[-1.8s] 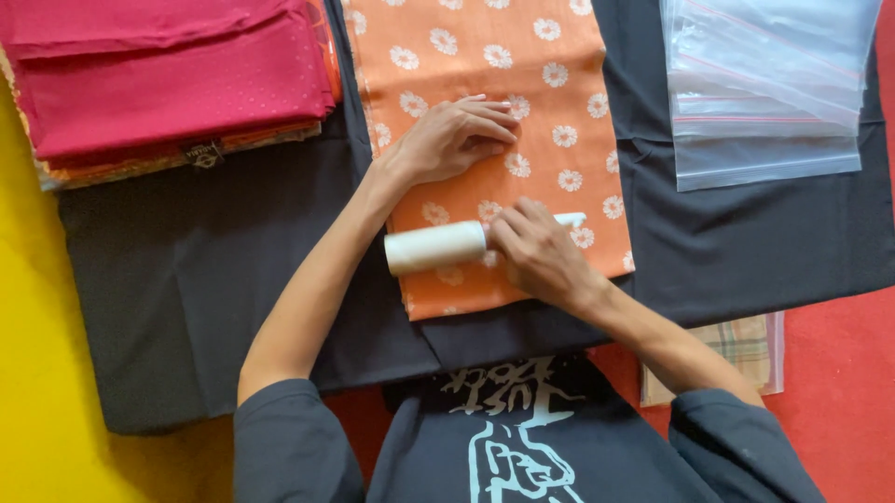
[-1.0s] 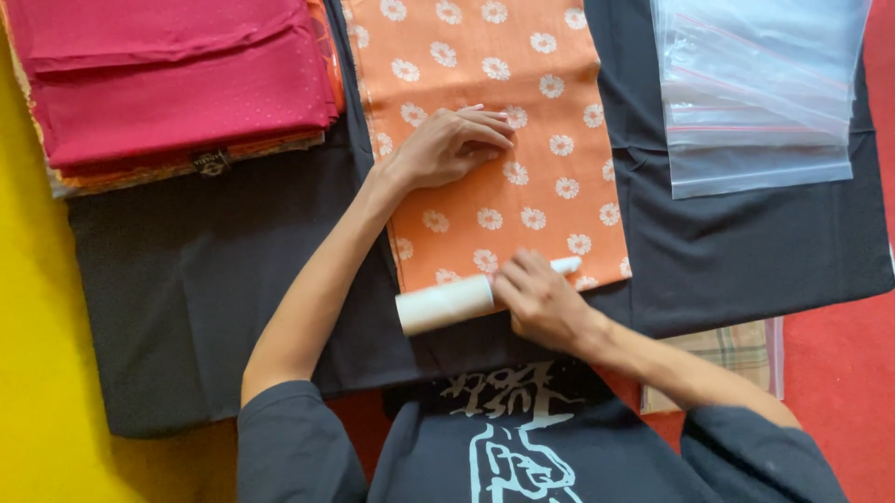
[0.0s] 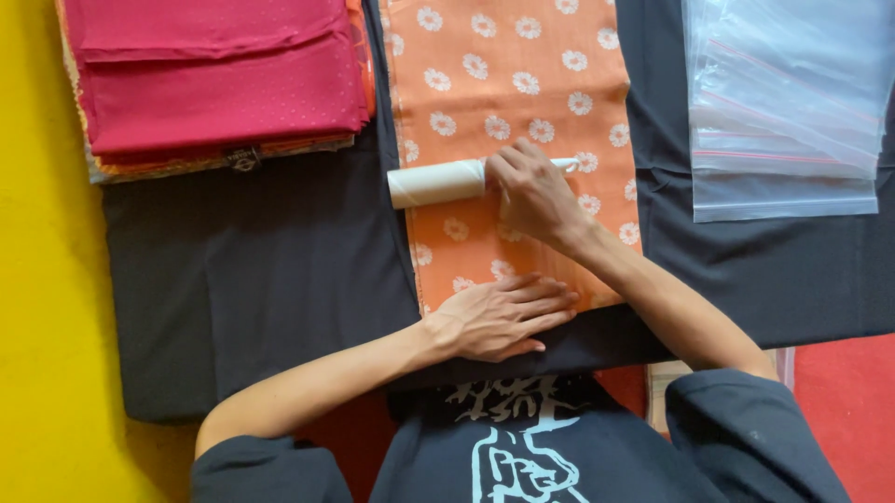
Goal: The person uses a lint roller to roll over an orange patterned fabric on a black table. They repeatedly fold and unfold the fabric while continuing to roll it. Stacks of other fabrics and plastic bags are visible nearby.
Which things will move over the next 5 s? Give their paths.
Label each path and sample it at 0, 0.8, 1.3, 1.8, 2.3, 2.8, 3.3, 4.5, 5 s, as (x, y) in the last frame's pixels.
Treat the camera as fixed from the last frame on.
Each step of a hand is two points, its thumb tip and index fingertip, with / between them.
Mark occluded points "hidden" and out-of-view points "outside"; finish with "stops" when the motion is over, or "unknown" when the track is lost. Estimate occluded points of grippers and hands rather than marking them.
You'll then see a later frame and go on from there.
white lint roller: (468, 179) (489, 239) (483, 185) (478, 178) (472, 186) (539, 254) (540, 253) (546, 247) (546, 199)
orange floral fabric: (509, 140) (505, 143) (508, 138) (509, 136) (513, 135) (496, 136) stops
left hand: (544, 350)/(574, 313) (545, 349)/(572, 315) (551, 348)/(578, 313) (554, 352)/(580, 319) (554, 356)/(582, 322) (571, 353)/(605, 327) stops
right hand: (509, 182)/(497, 180) (530, 243)/(521, 248) (513, 199)/(512, 192) (510, 196)/(507, 185) (499, 196)/(499, 192) (578, 250)/(565, 253) (577, 248)/(567, 251) (580, 247)/(573, 249) (578, 209)/(574, 207)

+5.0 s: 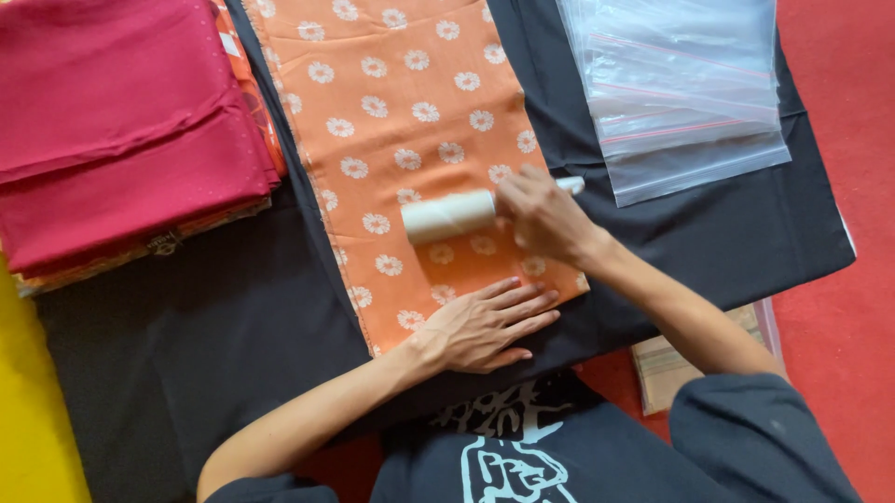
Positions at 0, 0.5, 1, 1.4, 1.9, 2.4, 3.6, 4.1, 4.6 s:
white lint roller: (480, 208) (467, 179) (543, 228) (540, 191) (531, 156) (533, 177) (533, 197) (579, 145) (585, 160)
left hand: (533, 355)/(558, 316) (536, 354)/(564, 314) (552, 342)/(579, 298) (555, 346)/(583, 300) (559, 347)/(590, 303) (556, 346)/(587, 299) (553, 344)/(584, 299) (522, 336)/(556, 304) (414, 361)/(426, 335)
right hand: (512, 212)/(506, 211) (500, 182)/(488, 177) (575, 225)/(564, 231) (576, 198)/(559, 198) (558, 158)/(548, 157) (563, 175)/(552, 178) (565, 193)/(555, 199) (593, 165)/(596, 153) (540, 315)/(543, 282)

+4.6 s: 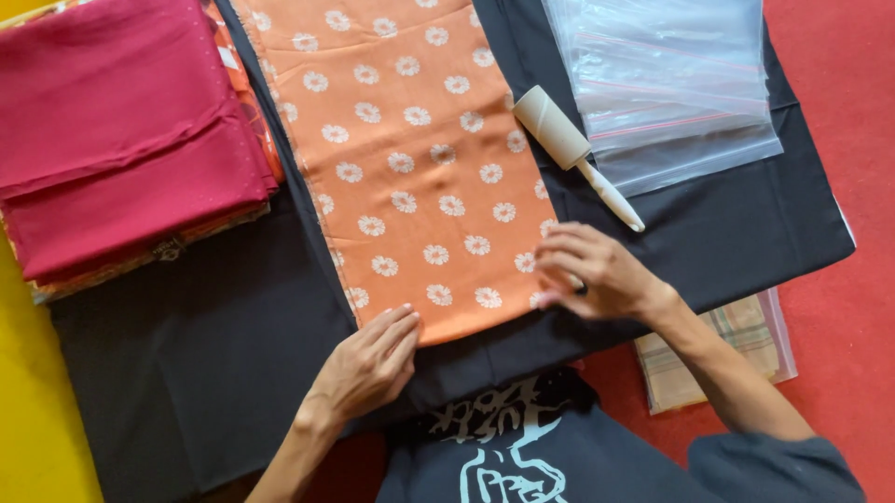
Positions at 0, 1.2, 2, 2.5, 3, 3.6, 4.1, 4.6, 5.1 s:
white lint roller: (572, 151) (572, 151) (572, 127) (489, 100) (493, 109) (444, 144) (435, 148) (431, 152) (427, 141)
orange floral fabric: (406, 156) (382, 101) (369, 93) (370, 84) (371, 87) (368, 92) (372, 91) stops
left hand: (410, 351)/(421, 325) (347, 246)/(310, 182) (473, 231)/(476, 172) (480, 249)/(491, 196) (478, 252)/(490, 201) (468, 237)/(488, 209) stops
right hand: (534, 302)/(536, 268) (510, 148)/(511, 106) (596, 142)/(595, 113) (528, 99)/(524, 106) (531, 109)/(528, 118) (491, 140)/(485, 148) (487, 148)/(476, 153) (477, 145)/(472, 157) (472, 128)/(471, 143)

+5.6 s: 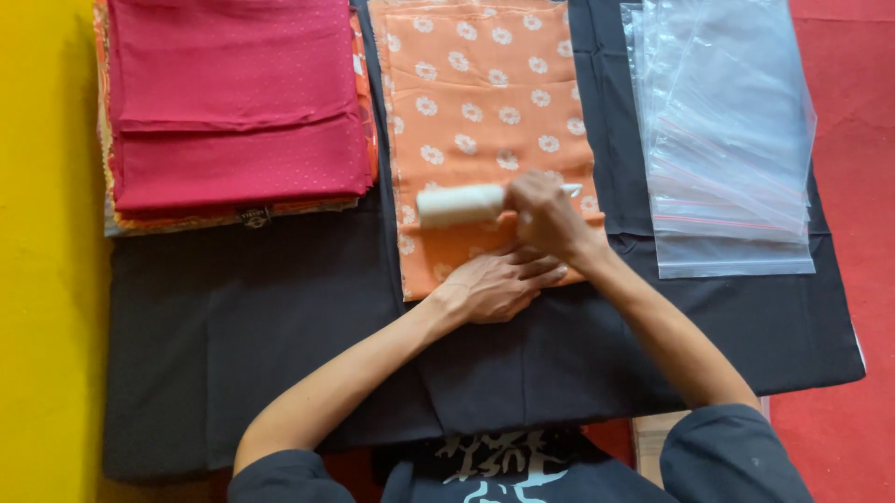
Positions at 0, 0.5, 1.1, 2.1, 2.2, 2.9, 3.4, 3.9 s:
white lint roller: (489, 201) (468, 196) (473, 202) (477, 160) (488, 201) (508, 189) (603, 169) (628, 203)
left hand: (539, 292)/(562, 275) (541, 295)/(564, 278) (544, 293)/(569, 276) (537, 297)/(565, 278) (537, 297)/(563, 277) (534, 299)/(558, 279) (489, 297)/(504, 277) (450, 316)/(452, 300)
right hand: (517, 202)/(515, 209) (487, 205)/(490, 202) (487, 215)/(497, 208) (487, 179)/(499, 169) (510, 203)/(515, 205) (528, 199)/(535, 199) (615, 190)/(615, 192) (554, 304)/(561, 277)

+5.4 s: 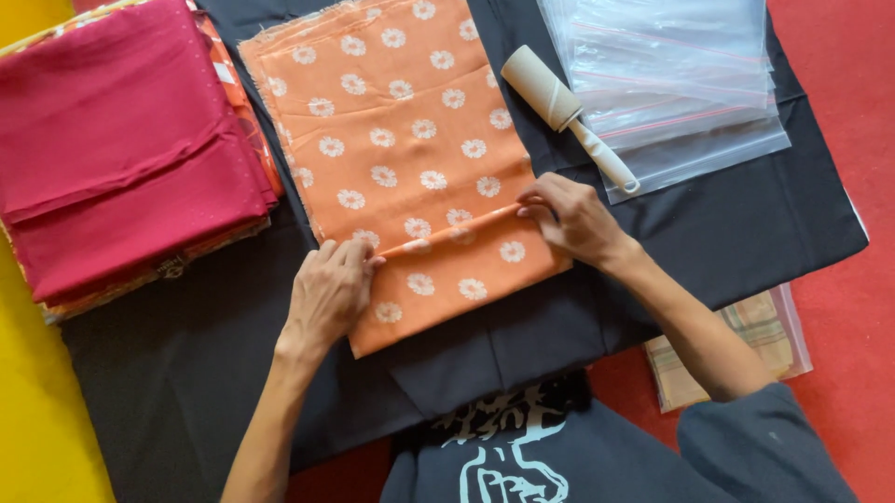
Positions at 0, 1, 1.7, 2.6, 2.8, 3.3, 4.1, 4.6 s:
white lint roller: (564, 113) (559, 112) (552, 236) (541, 207) (549, 247) (544, 231) (556, 251) (554, 265)
left hand: (382, 258)/(366, 257) (518, 202)/(518, 192) (523, 202)/(514, 188) (516, 198)/(515, 188) (518, 200)/(513, 189) (516, 196)/(512, 187) stops
right hand: (522, 204)/(519, 201) (568, 142)/(581, 124) (581, 217)/(580, 239) (578, 188)/(572, 212) (581, 226)/(579, 249) (579, 214)/(574, 236) (587, 230)/(589, 251) (583, 245)/(584, 266)

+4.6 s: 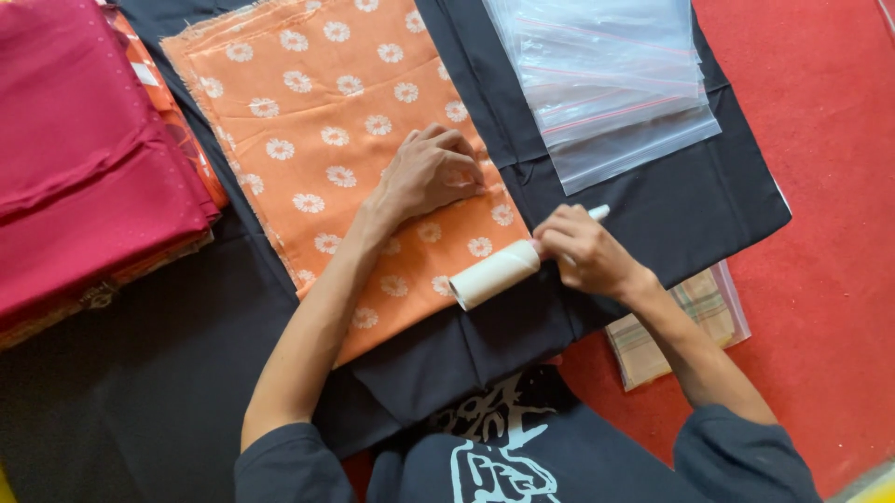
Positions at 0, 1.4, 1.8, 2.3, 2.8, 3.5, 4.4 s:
white lint roller: (522, 260) (504, 198) (521, 220) (526, 249) (526, 262) (519, 228) (513, 249)
right hand: (546, 239)/(549, 259) (532, 186)/(530, 198) (548, 208)/(549, 223) (552, 231)/(554, 249) (552, 242)/(553, 261) (544, 213)/(545, 228) (535, 232)/(536, 251)

